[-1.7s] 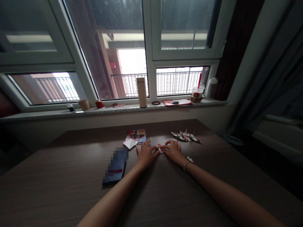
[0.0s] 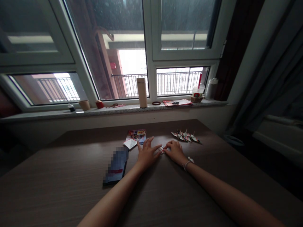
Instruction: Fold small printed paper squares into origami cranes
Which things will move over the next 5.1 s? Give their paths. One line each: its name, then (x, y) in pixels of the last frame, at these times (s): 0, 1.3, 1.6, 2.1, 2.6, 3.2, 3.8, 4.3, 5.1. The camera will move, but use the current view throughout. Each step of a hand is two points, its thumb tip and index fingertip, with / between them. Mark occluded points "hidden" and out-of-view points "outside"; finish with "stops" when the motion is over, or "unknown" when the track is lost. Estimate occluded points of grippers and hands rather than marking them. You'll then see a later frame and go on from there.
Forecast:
left hand: (161, 151)/(160, 146) (162, 151)/(160, 145) (161, 152)/(159, 145) (160, 150)/(159, 149) (159, 150)/(158, 150) (157, 151)/(157, 149) (157, 150)/(157, 150) (158, 154)/(158, 151) (157, 155)/(159, 155)

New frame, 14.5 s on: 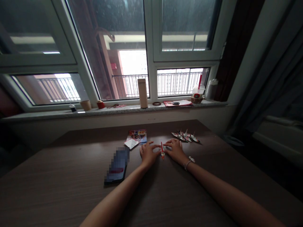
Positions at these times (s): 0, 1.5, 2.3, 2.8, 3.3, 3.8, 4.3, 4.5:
right hand: (164, 150)/(163, 146) (166, 152)/(163, 153) (163, 151)/(163, 148) (163, 151)/(163, 146) (163, 147)/(163, 148) stops

